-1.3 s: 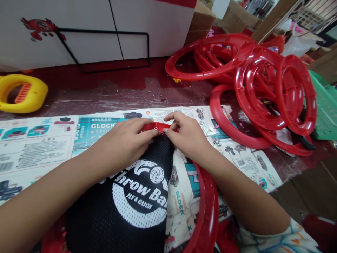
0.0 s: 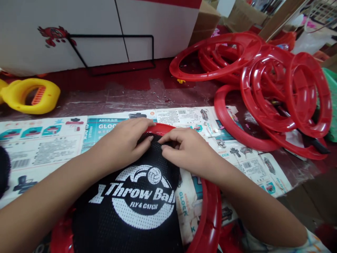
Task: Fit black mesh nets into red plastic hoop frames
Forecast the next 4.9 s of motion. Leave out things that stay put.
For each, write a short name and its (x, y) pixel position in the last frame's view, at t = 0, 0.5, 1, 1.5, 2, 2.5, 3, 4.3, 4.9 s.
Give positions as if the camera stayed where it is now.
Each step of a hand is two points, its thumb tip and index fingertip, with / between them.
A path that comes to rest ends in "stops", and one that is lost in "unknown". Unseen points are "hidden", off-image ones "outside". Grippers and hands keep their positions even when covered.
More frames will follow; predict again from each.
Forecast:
black mesh net with Throw Ball logo: (134, 195) (137, 193) (138, 194) (135, 195) (136, 200) (139, 198) (140, 199) (142, 200) (145, 198)
left hand: (151, 136)/(155, 126) (153, 137)/(158, 130) (154, 137)/(160, 133) (148, 136)/(152, 130) (138, 137)/(136, 132) (150, 134)/(152, 138) (151, 131)/(145, 137) (150, 130)/(147, 135) (149, 135)/(161, 127)
right hand: (164, 144)/(157, 146) (166, 130)/(165, 135) (168, 128)/(168, 134) (170, 141)/(168, 144) (167, 158)/(163, 163) (162, 148)/(158, 136) (165, 138)/(160, 140) (167, 137)/(156, 135) (171, 131)/(164, 122)

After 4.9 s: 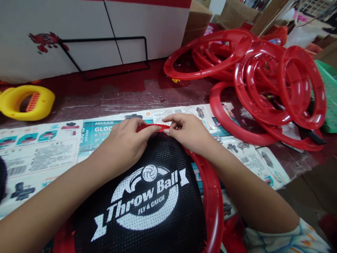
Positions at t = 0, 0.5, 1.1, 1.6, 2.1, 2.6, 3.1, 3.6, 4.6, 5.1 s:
black mesh net with Throw Ball logo: (143, 197) (143, 197) (144, 197) (147, 201) stops
left hand: (145, 136)/(157, 127) (146, 137)/(157, 132) (143, 139)/(158, 131) (129, 139)/(132, 130) (151, 136)/(151, 140) (149, 133)/(146, 141) (149, 132)/(147, 140) (151, 132)/(149, 139) (150, 130)/(146, 138) (150, 134)/(153, 135)
right hand: (167, 130)/(160, 122) (168, 129)/(159, 125) (167, 128)/(158, 126) (164, 150)/(174, 154) (162, 141)/(163, 140) (166, 134)/(164, 138) (166, 134)/(163, 138) (166, 132)/(167, 138) (165, 129)/(167, 134) (178, 142)/(185, 150)

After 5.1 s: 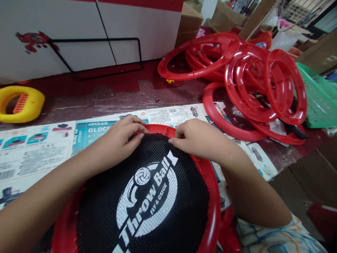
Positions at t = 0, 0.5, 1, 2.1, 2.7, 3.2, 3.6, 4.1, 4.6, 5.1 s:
black mesh net with Throw Ball logo: (144, 199) (144, 197) (147, 196) (148, 193) (147, 191) (147, 191) (147, 190) (146, 192) (146, 196) (147, 195)
red plastic hoop frame with pegs: (138, 205) (138, 202) (140, 202) (140, 199) (140, 197) (140, 197) (140, 196) (138, 196) (139, 201) (140, 197)
left hand: (146, 133)/(148, 134) (147, 138)/(150, 123) (149, 139)/(151, 122) (145, 135)/(144, 124) (145, 137)/(144, 124) (144, 137)/(144, 123) (145, 136)/(144, 124) (144, 135)/(141, 124) unknown
right hand: (173, 139)/(180, 147) (175, 136)/(175, 141) (177, 133)/(176, 137) (181, 143)/(186, 147) (181, 132)/(182, 136) (182, 134)/(184, 138) (184, 135)/(188, 139) (190, 145)/(190, 147) (178, 144)/(176, 145) (183, 144)/(186, 150)

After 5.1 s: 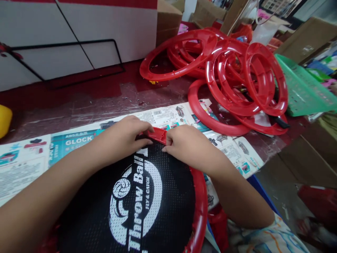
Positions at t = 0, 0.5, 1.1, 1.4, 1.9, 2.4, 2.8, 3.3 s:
black mesh net with Throw Ball logo: (132, 202) (134, 195) (136, 193) (136, 193) (135, 194) (135, 195) (135, 196) (137, 196)
red plastic hoop frame with pegs: (124, 205) (129, 198) (132, 196) (132, 196) (131, 197) (131, 197) (130, 199) (133, 198)
left hand: (152, 138)/(150, 138) (153, 133)/(146, 137) (151, 132)/(145, 136) (151, 131)/(145, 136) (150, 132)/(145, 135) (151, 131)/(145, 136) (149, 135)/(145, 138) (153, 133)/(146, 137)
right hand: (167, 145)/(171, 150) (173, 142)/(174, 147) (172, 138)/(173, 143) (172, 137)/(172, 143) (169, 133)/(170, 138) (161, 134)/(161, 140) (163, 136)/(161, 142) (182, 152)/(189, 155)

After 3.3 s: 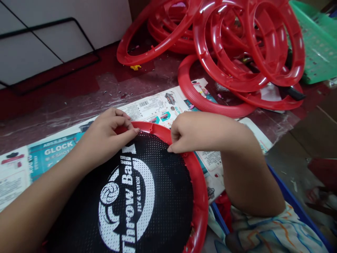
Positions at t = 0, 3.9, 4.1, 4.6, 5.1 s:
black mesh net with Throw Ball logo: (124, 200) (29, 121) (5, 136) outside hidden
red plastic hoop frame with pegs: (119, 204) (26, 141) outside outside hidden
red ribbed cover ring: hidden (49, 127) (73, 143) outside outside
right hand: (174, 145)/(183, 147) (153, 15)/(164, 40) (129, 54)/(147, 62) outside unknown

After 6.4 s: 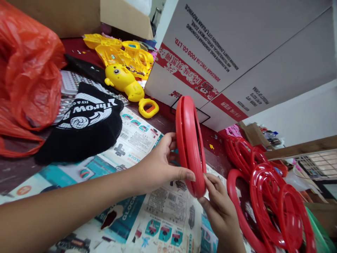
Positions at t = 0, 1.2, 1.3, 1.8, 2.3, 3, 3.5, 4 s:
black mesh net with Throw Ball logo: hidden hidden hidden hidden hidden hidden (196, 151) (224, 163)
red plastic hoop frame with pegs: (185, 146) (186, 149) (186, 150) (184, 151) (187, 152) (185, 155) (187, 153) (221, 151)
red ribbed cover ring: (194, 146) (195, 149) (195, 149) (194, 150) (198, 151) (195, 154) (191, 153) (222, 156)
left hand: (200, 175)/(186, 139) (201, 182)/(195, 145) (200, 183)/(195, 145) (203, 192)/(197, 159) (204, 191)/(197, 163) (204, 196)/(195, 164) (189, 159)/(182, 162) (183, 179)/(175, 175)
right hand: (200, 194)/(200, 175) (203, 196)/(201, 179) (203, 196)/(200, 179) (193, 203)/(207, 176) (200, 205)/(208, 185) (189, 209)/(201, 184) (179, 195)/(187, 178) (233, 211)/(317, 213)

